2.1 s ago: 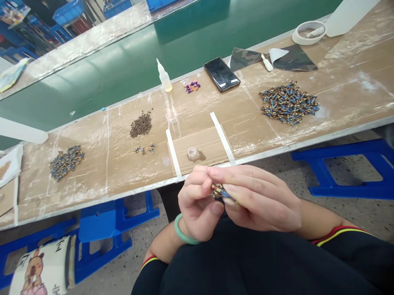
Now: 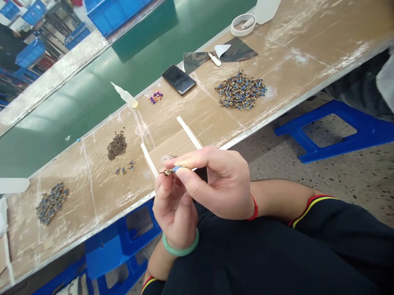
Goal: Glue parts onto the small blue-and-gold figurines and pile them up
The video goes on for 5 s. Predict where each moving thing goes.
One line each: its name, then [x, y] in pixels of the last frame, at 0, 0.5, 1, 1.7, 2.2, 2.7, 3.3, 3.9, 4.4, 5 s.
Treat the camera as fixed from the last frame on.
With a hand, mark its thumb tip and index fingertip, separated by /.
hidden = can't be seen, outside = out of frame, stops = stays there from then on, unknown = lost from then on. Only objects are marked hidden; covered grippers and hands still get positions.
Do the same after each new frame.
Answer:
blue-and-gold figurine: [172, 170] [174, 175] [172, 175] [238, 116] stops
blue-and-gold figurine: [131, 167] [131, 167] [131, 167] [131, 167] [131, 167] [131, 167] [129, 173] [127, 180] [170, 160] [186, 158]
left hand: [187, 194]/[165, 180] [188, 194]/[167, 184] [184, 194]/[167, 180] [147, 178]/[142, 172] [142, 176]/[137, 170] [134, 180]/[132, 177] [134, 170]/[134, 174] [132, 170]/[131, 177] [172, 165]/[172, 162] [182, 162]/[185, 157]
right hand: [179, 168]/[170, 177] [182, 173]/[174, 182] [182, 175]/[173, 182] [239, 117]/[235, 118] [246, 114]/[244, 115] [230, 117]/[233, 119] [201, 137]/[201, 139] [195, 141]/[191, 143] [167, 164]/[165, 157] [183, 115]/[185, 134]

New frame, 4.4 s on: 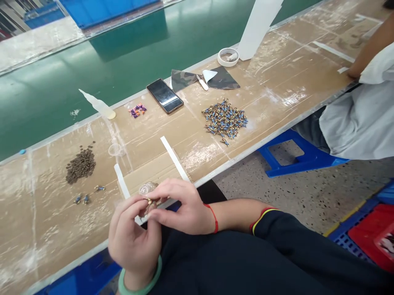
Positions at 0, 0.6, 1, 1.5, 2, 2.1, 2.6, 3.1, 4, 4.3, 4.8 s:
blue-and-gold figurine: [150, 202] [167, 199] [180, 186] [173, 192] [165, 199] [163, 200] [143, 202] [167, 172] [168, 172] [168, 171] [145, 184]
left hand: [151, 204]/[151, 202] [164, 203]/[168, 198] [183, 192]/[180, 192] [176, 190]/[181, 188] [166, 197]/[161, 198] [164, 199]/[160, 201] [111, 206]/[123, 202] [83, 189]/[85, 187] [82, 182]/[82, 185] [85, 183]/[90, 185] [161, 215]/[171, 208]
right hand: [144, 216]/[143, 203] [168, 149]/[168, 166] [178, 153]/[173, 163] [180, 164]/[175, 172] [167, 200]/[166, 201] [164, 202]/[161, 202] [153, 201]/[143, 208] [171, 171]/[169, 175] [173, 171]/[169, 176] [172, 170]/[170, 176] [154, 184]/[144, 184]

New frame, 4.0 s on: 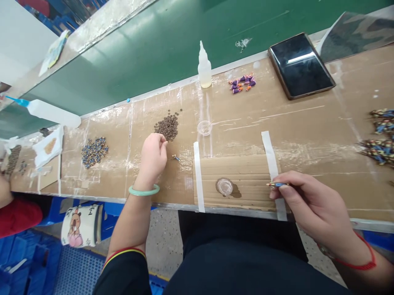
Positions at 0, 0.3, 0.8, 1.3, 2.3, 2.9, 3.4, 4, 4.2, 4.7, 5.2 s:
blue-and-gold figurine: [276, 185] [283, 186] [391, 262] hidden [304, 260] [293, 246] [297, 274] [282, 277] [288, 291] outside outside
tiny brown hat-shaped part: hidden [185, 157] hidden hidden hidden hidden [248, 272] [244, 273] [242, 272] [247, 280] [252, 288]
left hand: [165, 143]/[166, 145] [186, 155]/[183, 155] outside/[306, 259] outside outside/[297, 280] [296, 284]/[294, 290] outside/[250, 272] outside/[247, 273] outside/[246, 268] outside/[256, 284] [256, 277]/outside
right hand: [279, 185]/[273, 190] [287, 187]/[280, 192] unknown

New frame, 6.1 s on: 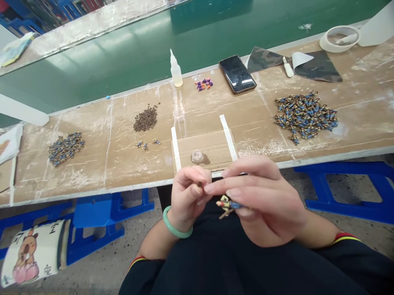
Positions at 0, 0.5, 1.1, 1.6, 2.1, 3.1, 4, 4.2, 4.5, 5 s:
blue-and-gold figurine: [228, 205] [222, 228] [215, 215] [221, 221] [227, 226] [231, 219] [236, 231] [236, 229] [238, 234] [245, 242]
tiny brown hat-shaped part: [202, 186] [203, 182] [212, 181] [217, 180] [223, 188] [231, 186] [236, 189] [237, 188] [239, 190] [245, 193]
left hand: [202, 188]/[205, 187] [200, 183]/[206, 187] [208, 179]/[213, 190] [215, 178]/[216, 188] [224, 184]/[224, 196] [229, 181]/[229, 197] [235, 185]/[236, 199] [238, 184]/[238, 197] [240, 186]/[238, 200] [244, 186]/[240, 201]
right hand: [230, 205]/[221, 207] [220, 214]/[225, 230] [225, 221]/[222, 222] [231, 218]/[223, 215] [233, 238]/[235, 230] [242, 227]/[233, 221] [238, 239]/[249, 231] [242, 237]/[246, 230] [243, 234]/[248, 234] [244, 240]/[256, 239]

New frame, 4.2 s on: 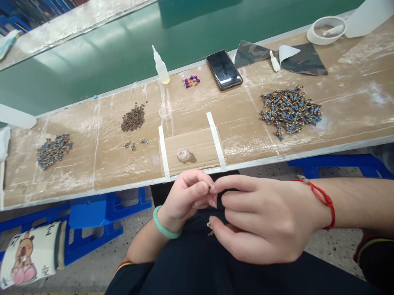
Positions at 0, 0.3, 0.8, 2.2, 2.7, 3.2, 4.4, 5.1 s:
blue-and-gold figurine: [211, 227] [211, 232] [216, 240] hidden hidden [250, 232] [212, 195] [197, 168]
tiny brown hat-shaped part: [209, 188] [212, 190] [216, 193] [208, 200] [212, 199] [195, 209] [170, 179] hidden
left hand: [208, 184]/[212, 197] [209, 186]/[212, 199] [213, 186]/[214, 200] [203, 202]/[213, 210] [212, 202]/[213, 204] [193, 209]/[198, 218] [169, 182]/[168, 180] [150, 181]/[158, 170]
right hand: [214, 235]/[220, 228] [215, 232]/[221, 232] [215, 238]/[228, 237] unknown

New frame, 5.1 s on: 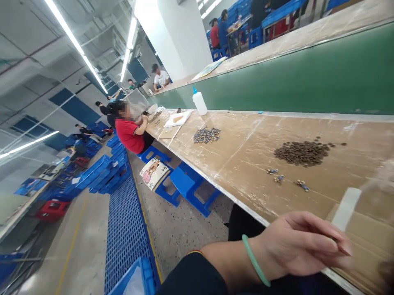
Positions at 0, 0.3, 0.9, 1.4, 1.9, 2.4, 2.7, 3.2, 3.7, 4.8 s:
tiny brown hat-shaped part: hidden hidden [374, 242] [366, 239] [363, 237] [361, 236] [360, 236] [359, 237] [360, 237] hidden
left hand: [333, 253]/[331, 239] [365, 256]/[339, 246] [388, 252]/[377, 250] [376, 249]/[379, 246] [374, 247]/[370, 243] [375, 246]/[366, 242] [373, 246]/[365, 241] [374, 247]/[361, 242] [373, 246]/[360, 242] unknown

